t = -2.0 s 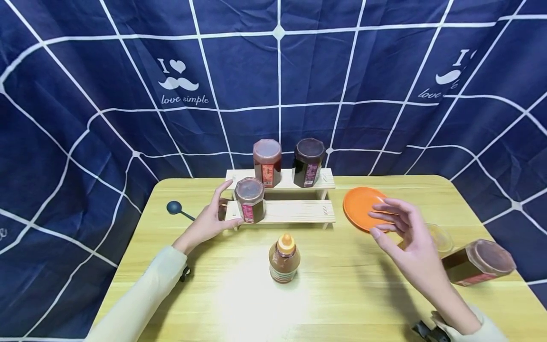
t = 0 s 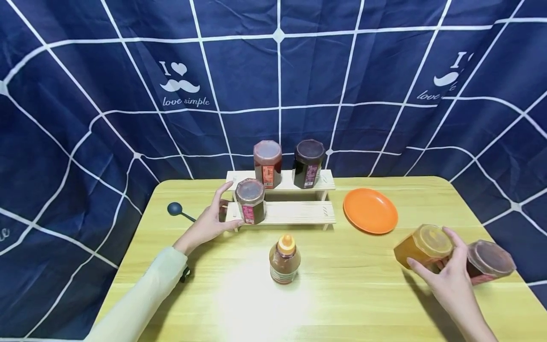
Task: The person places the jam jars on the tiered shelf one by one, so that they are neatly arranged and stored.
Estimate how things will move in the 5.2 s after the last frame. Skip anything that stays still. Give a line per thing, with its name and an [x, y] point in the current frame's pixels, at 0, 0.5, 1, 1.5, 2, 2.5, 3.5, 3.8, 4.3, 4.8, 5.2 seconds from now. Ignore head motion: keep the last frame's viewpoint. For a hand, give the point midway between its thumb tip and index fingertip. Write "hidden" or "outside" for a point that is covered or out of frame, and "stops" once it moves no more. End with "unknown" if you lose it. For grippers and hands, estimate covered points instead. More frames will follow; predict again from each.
yellow jam jar: [424, 246] [421, 245] [406, 248] [395, 244] [375, 233] [352, 217] [304, 205] [296, 204] [292, 201] stops
right hand: [440, 246] [436, 245] [421, 245] [411, 241] [387, 229] [362, 213] [312, 200] [304, 199] [300, 195] stops

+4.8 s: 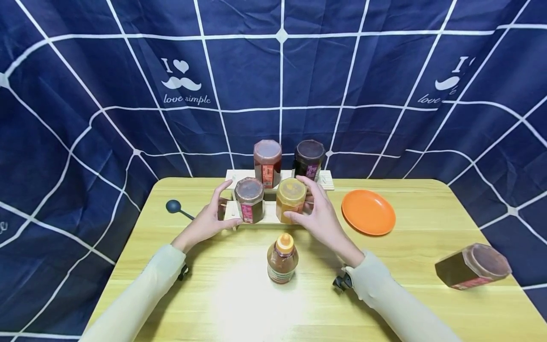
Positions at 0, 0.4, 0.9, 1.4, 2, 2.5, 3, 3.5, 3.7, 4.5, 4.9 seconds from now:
dark jam jar with pink label: [473, 267] [473, 267] [473, 267] [473, 267] [473, 267] [473, 267] [473, 267] [473, 267] [473, 267] [473, 267] [486, 277]
right hand: [300, 195] [300, 196] [299, 195] [304, 197] [320, 200] [351, 201] [399, 205] [458, 211] [483, 220] [503, 260] [493, 268]

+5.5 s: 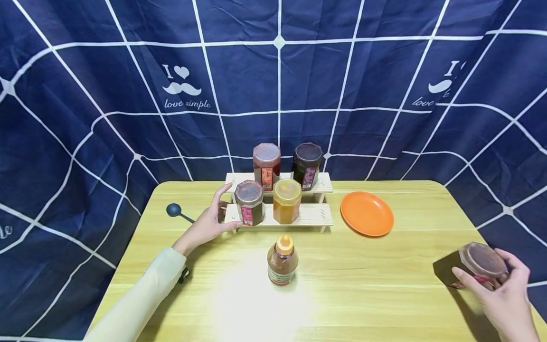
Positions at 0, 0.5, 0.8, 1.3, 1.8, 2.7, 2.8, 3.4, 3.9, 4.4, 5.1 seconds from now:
dark jam jar with pink label: [470, 266] [468, 263] [460, 262] [441, 255] [407, 238] [363, 210] [358, 208] [336, 202] [330, 198] [327, 199] [324, 198]
right hand: [489, 265] [483, 264] [475, 264] [454, 255] [420, 237] [372, 209] [367, 207] [345, 200] [339, 195] [336, 195] [331, 193]

